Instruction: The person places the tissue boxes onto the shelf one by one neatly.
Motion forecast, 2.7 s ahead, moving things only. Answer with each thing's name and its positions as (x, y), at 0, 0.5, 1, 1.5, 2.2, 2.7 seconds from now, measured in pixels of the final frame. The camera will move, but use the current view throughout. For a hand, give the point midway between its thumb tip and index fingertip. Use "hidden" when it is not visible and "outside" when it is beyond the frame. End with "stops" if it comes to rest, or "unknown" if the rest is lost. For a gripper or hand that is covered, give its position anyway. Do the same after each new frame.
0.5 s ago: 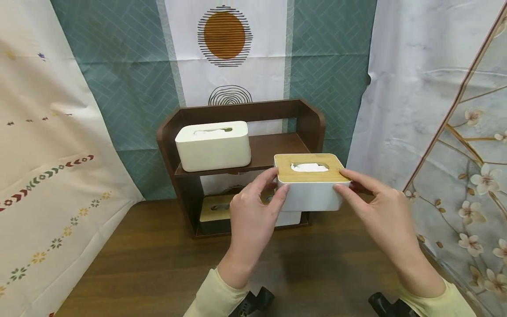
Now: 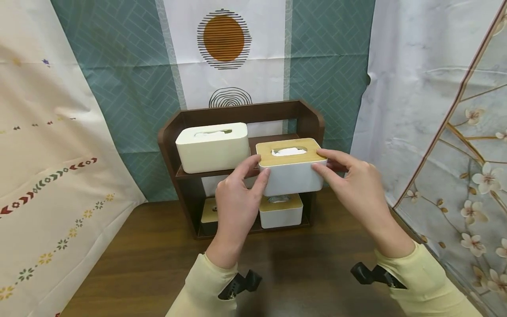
white tissue box with bamboo lid: (291, 166) (286, 157) (283, 151) (283, 148) (284, 145) (283, 143)
left hand: (263, 163) (260, 152) (260, 147) stops
right hand: (314, 158) (307, 146) (304, 142) (302, 138) stops

